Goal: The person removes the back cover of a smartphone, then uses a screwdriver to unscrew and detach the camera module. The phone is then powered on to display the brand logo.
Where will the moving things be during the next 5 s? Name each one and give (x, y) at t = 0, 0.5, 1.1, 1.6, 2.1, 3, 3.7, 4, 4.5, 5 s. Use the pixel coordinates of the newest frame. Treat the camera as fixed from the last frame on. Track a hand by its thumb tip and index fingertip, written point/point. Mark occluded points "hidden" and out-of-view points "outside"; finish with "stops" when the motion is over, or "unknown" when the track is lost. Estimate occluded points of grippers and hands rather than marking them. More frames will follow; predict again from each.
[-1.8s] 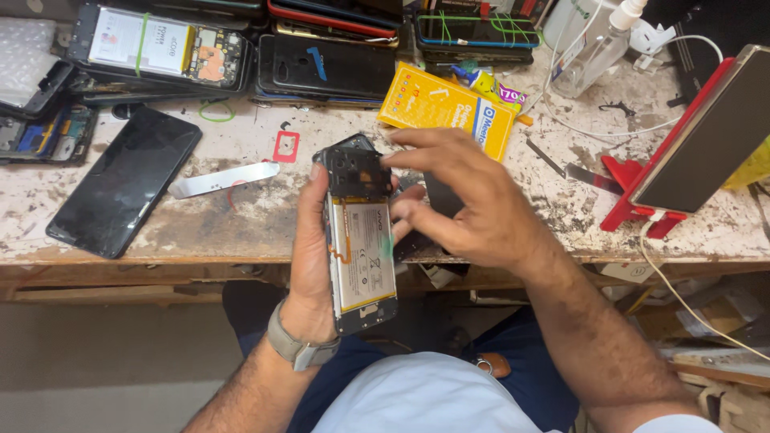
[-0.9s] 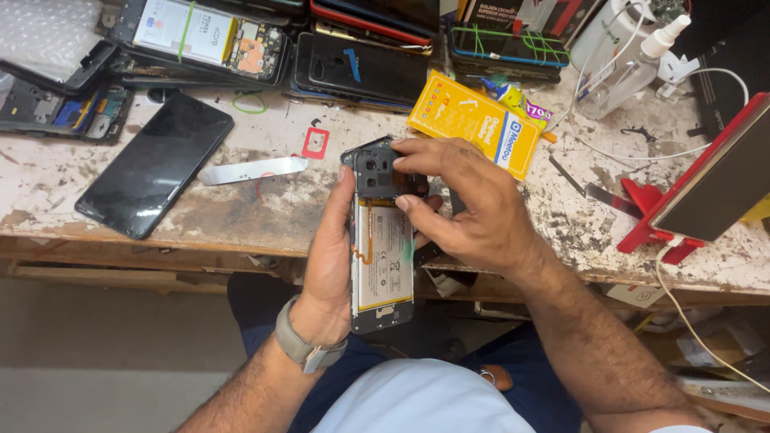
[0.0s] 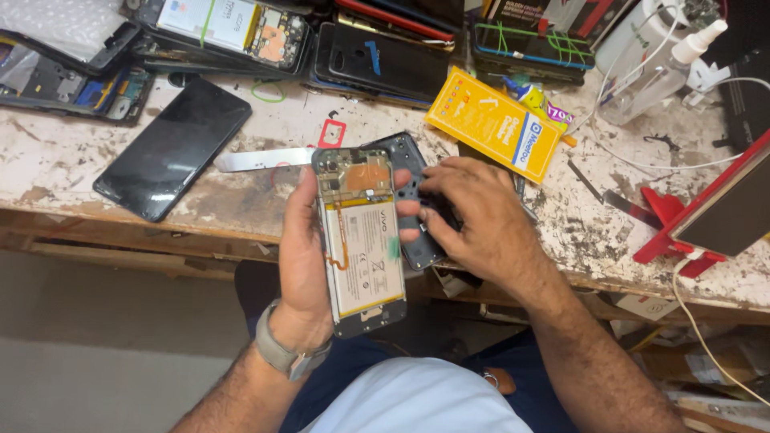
opened Vivo smartphone: (360, 243) (406, 248) (415, 260) (411, 266) (378, 246) (397, 261) (409, 263) (412, 268) (396, 245) (391, 231)
orange flex cable: (343, 243) (392, 249) (409, 253) (417, 231) (424, 209) hidden hidden hidden hidden (422, 206)
left hand: (300, 169)/(389, 163) (363, 181)/(432, 184) (395, 186)/(453, 195) (397, 187)/(447, 204) (330, 174)/(400, 174) (359, 193)/(425, 201) (362, 200)/(425, 193) (376, 210)/(447, 205) (332, 185)/(415, 170) (300, 150)/(382, 116)
right hand: (425, 217)/(426, 187) (419, 225)/(424, 207) (446, 242)/(423, 218) (447, 249)/(432, 226) (475, 206)/(469, 199) (422, 234)/(416, 216) (444, 235)/(437, 217) (440, 255)/(431, 228) (419, 287)/(443, 221) (404, 335)/(407, 246)

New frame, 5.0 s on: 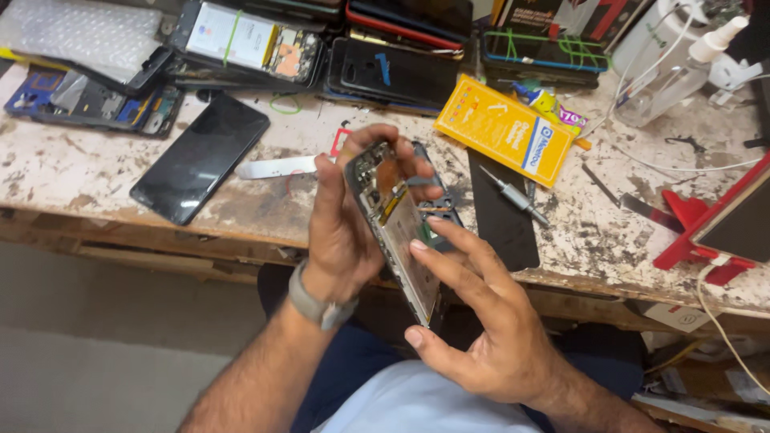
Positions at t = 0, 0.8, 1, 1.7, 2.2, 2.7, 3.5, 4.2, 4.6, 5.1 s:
opened Vivo smartphone: (398, 235) (390, 239) (390, 236) (398, 230) (403, 226) (445, 132) (456, 81) (455, 87) stops
left hand: (311, 158)/(390, 125) (356, 168)/(350, 159) (365, 170)/(350, 158) (389, 164)/(360, 151) (395, 158)/(363, 147) (455, 27)/(414, 24) outside outside/(433, 0) stops
right hand: (413, 337)/(415, 249) (429, 254)/(417, 246) (428, 250)/(418, 242) (438, 240)/(429, 236) (439, 238)/(432, 237) (485, 144)/(475, 143) (488, 98)/(480, 98) stops

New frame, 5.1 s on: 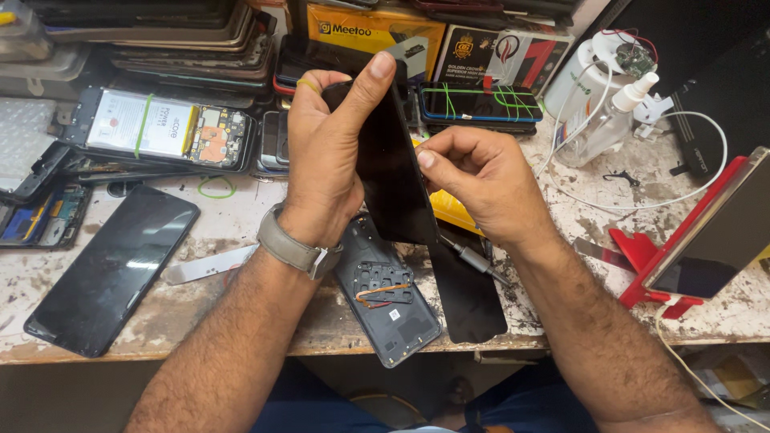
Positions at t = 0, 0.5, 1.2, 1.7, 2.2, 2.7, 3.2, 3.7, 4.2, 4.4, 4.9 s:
opened Vivo smartphone: (387, 158) (387, 159) (387, 159) (387, 158) (384, 160) (379, 150) (408, 118) (404, 116) (404, 116) (398, 115) (390, 117)
left hand: (378, 64)/(352, 76) (375, 66)/(352, 78) (375, 65)/(352, 76) (374, 65)/(351, 78) (373, 67)/(348, 77) (364, 55)/(340, 74) (404, 103)/(366, 24) (393, 82)/(365, 23) (400, 99)/(361, 16) (386, 73)/(364, 8) (373, 75)/(353, 25)
right hand: (423, 159)/(415, 161) (423, 159)/(416, 159) (421, 159)/(414, 163) (423, 159)/(413, 162) (421, 157)/(411, 163) (419, 162)/(413, 152) (446, 120)/(439, 114) (443, 119)/(436, 112) (438, 120)/(434, 113) (438, 121)/(432, 112) (439, 125)/(430, 119)

